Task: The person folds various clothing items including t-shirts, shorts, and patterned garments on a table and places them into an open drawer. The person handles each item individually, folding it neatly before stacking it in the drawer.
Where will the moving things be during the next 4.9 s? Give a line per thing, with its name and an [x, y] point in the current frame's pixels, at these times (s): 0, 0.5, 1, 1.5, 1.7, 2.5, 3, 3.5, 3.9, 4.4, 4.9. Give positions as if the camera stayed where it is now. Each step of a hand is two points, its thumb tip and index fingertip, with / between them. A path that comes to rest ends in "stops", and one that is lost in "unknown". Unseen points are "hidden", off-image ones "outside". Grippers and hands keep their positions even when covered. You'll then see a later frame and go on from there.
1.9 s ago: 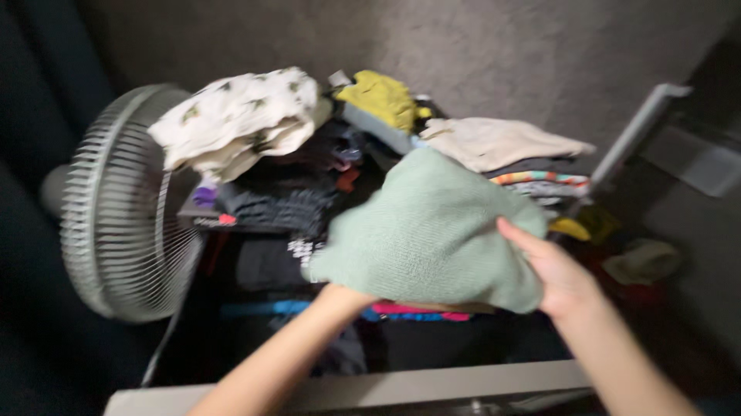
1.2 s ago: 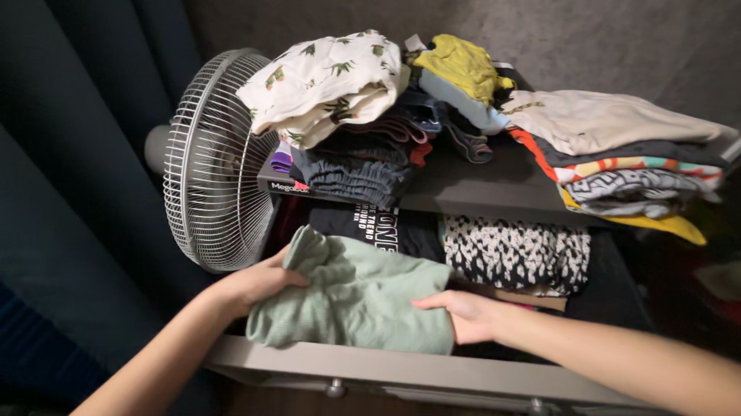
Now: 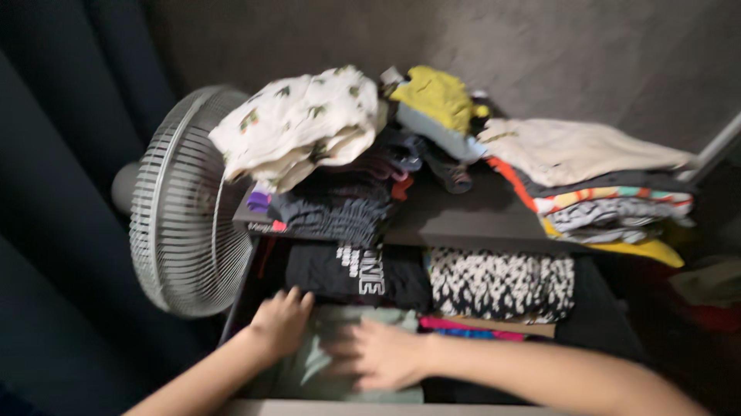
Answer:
sage green knit garment: [342, 352] [407, 367] stops
yellow top: [435, 96] [435, 96] [436, 93] [496, 72] [543, 119] [367, 311] [337, 366] [335, 356] [330, 356] [328, 352] [333, 342]
left hand: [296, 337]/[300, 305] [303, 335]/[297, 324] [363, 324]/[366, 321] [392, 317]/[395, 308] [433, 273]/[436, 257] [316, 258]/[320, 279] [309, 333]/[294, 326] [280, 365]/[282, 340] [295, 371]/[316, 329] [279, 369]/[299, 318] [296, 325]/[302, 299]
right hand: [365, 387]/[334, 369] [451, 224]/[443, 225] [429, 116]/[430, 109] [555, 1]/[532, 8] [617, 7]/[585, 15] [454, 273]/[423, 260] [385, 339]/[374, 356] [395, 351]/[390, 342] [364, 398]/[335, 368] [381, 370]/[363, 344] [316, 406]/[305, 394]

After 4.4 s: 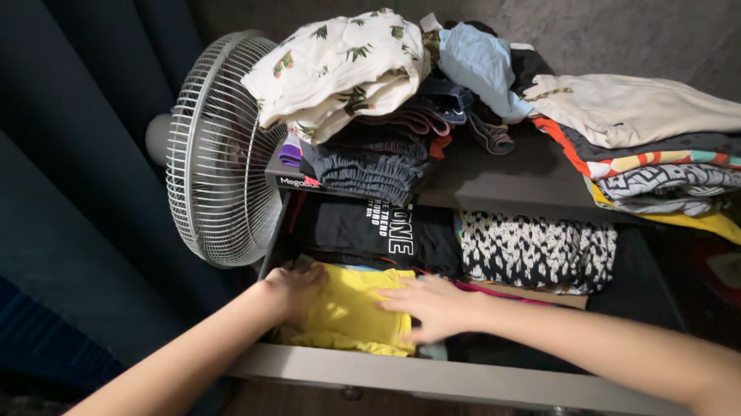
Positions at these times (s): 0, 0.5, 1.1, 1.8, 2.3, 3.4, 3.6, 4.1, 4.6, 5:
yellow top: [353, 310] [362, 302] [352, 321] [376, 319] [322, 274] stops
light blue garment: [478, 67] [478, 67] [478, 67] [478, 67] [483, 54] [610, 51] [609, 143] [439, 316] [381, 287] [348, 318]
left hand: [302, 323]/[323, 277] [322, 281]/[328, 257] [324, 294]/[331, 271] [348, 309]/[348, 279] [395, 305]/[400, 279] [434, 272]/[447, 252] [460, 198]/[483, 178] [376, 223]/[454, 244] [334, 241]/[343, 240] [300, 293]/[304, 254]
right hand: [404, 332]/[387, 305] [338, 360]/[327, 348] [332, 310]/[341, 303] [485, 279]/[472, 269] [485, 100]/[473, 72] outside [625, 61]/[602, 93] [488, 265]/[470, 246] [420, 264]/[401, 271] [386, 313]/[383, 316]

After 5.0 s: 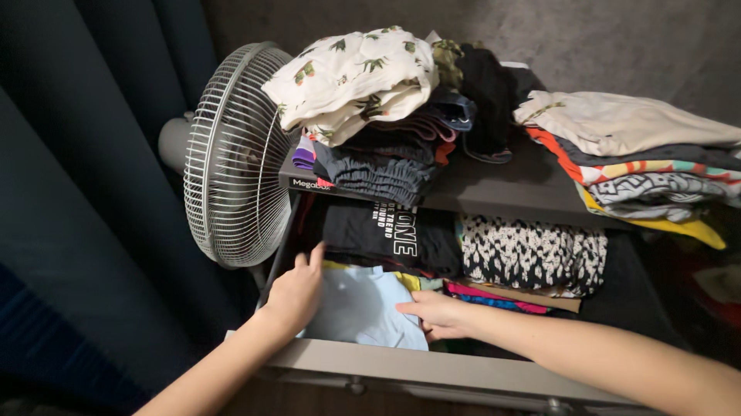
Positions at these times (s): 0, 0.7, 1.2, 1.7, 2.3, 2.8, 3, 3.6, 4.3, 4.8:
light blue garment: [359, 310] [358, 317] [381, 306] [353, 305] stops
black garment: [484, 95] [484, 95] [484, 95] [500, 80] [528, 69] [591, 166] [565, 240] [457, 300] [363, 304] [370, 309]
left hand: [314, 286]/[317, 249] [305, 324]/[338, 299] [323, 311]/[340, 286] [407, 308]/[418, 277] [407, 304]/[416, 281] [455, 242]/[456, 209] [501, 212]/[500, 187] [453, 259]/[452, 213] [338, 258]/[336, 256] [343, 342]/[346, 289]
right hand: [395, 306]/[391, 309] [380, 321]/[357, 288] [454, 297]/[442, 288] [482, 131]/[495, 82] [553, 52]/[537, 60] [633, 95]/[618, 100] [585, 185]/[546, 175] [453, 216]/[446, 198] [413, 292]/[410, 283] [414, 310]/[423, 285]

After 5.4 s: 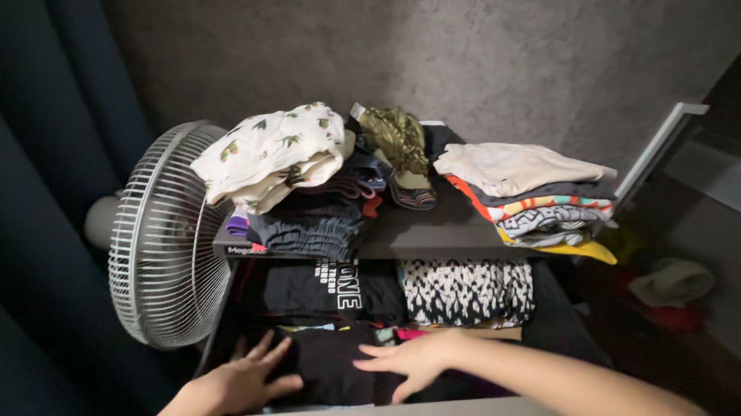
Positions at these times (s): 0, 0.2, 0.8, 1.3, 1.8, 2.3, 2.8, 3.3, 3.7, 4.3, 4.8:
black garment: [328, 364] [360, 342] stops
olive green ruched top: [394, 136] [394, 136] [399, 126] [400, 128] [430, 140] [409, 129] [434, 119] [450, 188] [352, 361] [294, 364] [305, 367]
left hand: [295, 386]/[286, 340] [318, 347]/[312, 323] [384, 292]/[381, 270] [383, 292]/[381, 278] [386, 296]/[389, 278] [385, 301]/[390, 280] [381, 296]/[383, 277] [334, 277]/[342, 265] [241, 287]/[303, 280] [280, 366]/[284, 306] [266, 376]/[274, 331]
right hand: [399, 406]/[356, 364] [414, 260]/[412, 262] [377, 148]/[384, 131] [403, 145]/[409, 154] [450, 151]/[442, 152] [397, 155]/[410, 129] [454, 94]/[458, 78] [438, 148]/[421, 156] [363, 277]/[336, 285] [321, 396]/[295, 358] [313, 369]/[302, 340]

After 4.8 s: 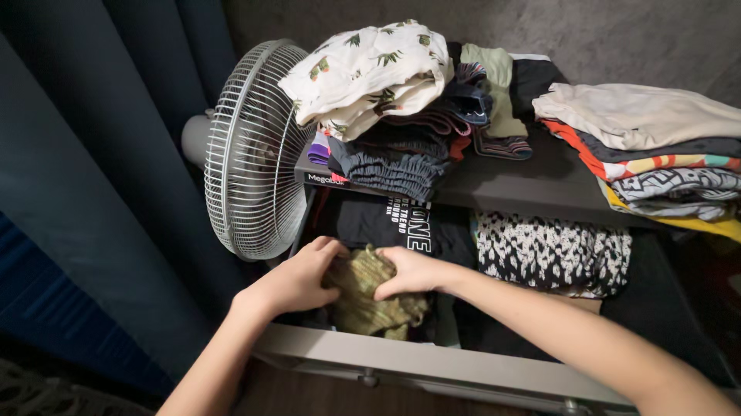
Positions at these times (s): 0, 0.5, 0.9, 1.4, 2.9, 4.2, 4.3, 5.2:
pale lime green top: [496, 90] [496, 90] [496, 90] [496, 90] [578, 27] [434, 244] [428, 242] [397, 264]
left hand: [335, 296]/[344, 255] [350, 318]/[344, 268] [341, 320]/[338, 258] [356, 263]/[361, 239] [371, 276]/[380, 260] [427, 155]/[446, 144] [412, 152]/[428, 142] [359, 285]/[359, 265]
right hand: [377, 298]/[368, 269] [373, 294]/[357, 262] [374, 345]/[351, 282] [359, 324]/[349, 300] outside [499, 247]/[510, 158] [488, 243]/[502, 170] [452, 205]/[442, 182]

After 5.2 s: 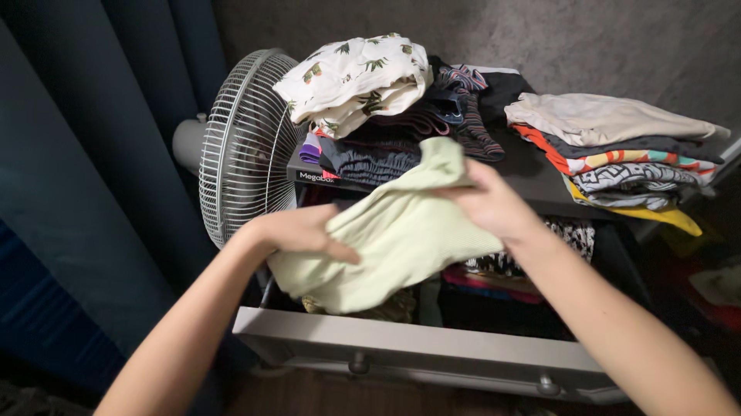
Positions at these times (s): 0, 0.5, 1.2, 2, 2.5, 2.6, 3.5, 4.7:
pale lime green top: [388, 237] [354, 279] [363, 273] [393, 277] [385, 277] [389, 283] stops
multicolor striped top: [470, 112] [470, 112] [470, 112] [470, 112] [470, 112] [470, 112] [493, 62] [457, 212]
left hand: [354, 262]/[353, 248] [315, 243]/[309, 233] [307, 289]/[311, 278] [312, 275]/[319, 257] [297, 270]/[310, 270] [299, 272]/[312, 271] [391, 243]/[397, 239] [389, 213]/[399, 207]
right hand: [434, 191]/[425, 172] [426, 274]/[418, 301] [358, 299]/[343, 286] [341, 320]/[321, 301] [430, 242]/[434, 240] [473, 172]/[474, 171] [540, 25]/[547, 24] [520, 157]/[503, 146]

